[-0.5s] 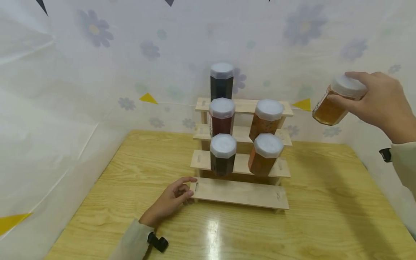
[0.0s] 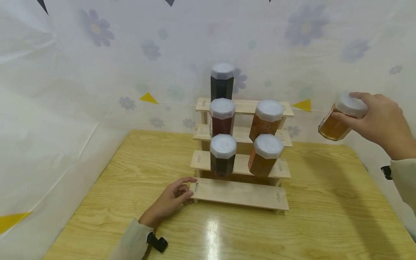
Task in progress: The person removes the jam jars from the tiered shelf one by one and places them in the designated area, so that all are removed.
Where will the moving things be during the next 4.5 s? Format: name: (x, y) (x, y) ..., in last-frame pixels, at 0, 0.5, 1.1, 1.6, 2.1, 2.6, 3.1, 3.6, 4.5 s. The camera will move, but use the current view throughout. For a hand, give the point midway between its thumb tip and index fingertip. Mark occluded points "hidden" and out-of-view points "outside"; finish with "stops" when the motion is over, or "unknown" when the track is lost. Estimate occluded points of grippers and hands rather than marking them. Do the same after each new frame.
amber jam jar with white lid: (341, 118) (341, 132) (339, 142) (335, 150) (332, 154) stops
right hand: (346, 104) (345, 120) (343, 130) (340, 138) (336, 143) (334, 146) (336, 147) (337, 148) (335, 138)

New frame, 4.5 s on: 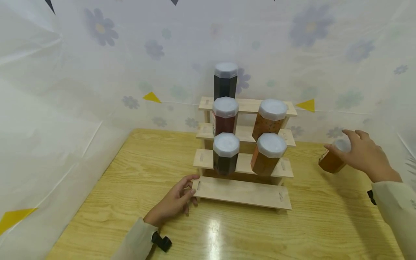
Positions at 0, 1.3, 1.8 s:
right hand: (339, 138) (320, 98) (308, 84)

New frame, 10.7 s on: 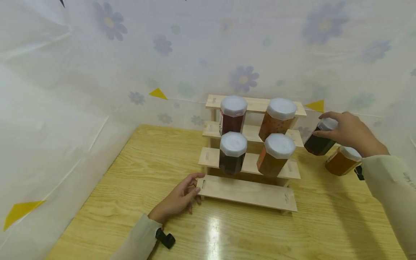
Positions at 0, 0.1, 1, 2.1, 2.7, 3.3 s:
black jam jar with white lid: (321, 137) (320, 139) (307, 151) stops
right hand: (318, 126) (316, 128) (306, 141) (299, 144) (302, 141) (315, 121)

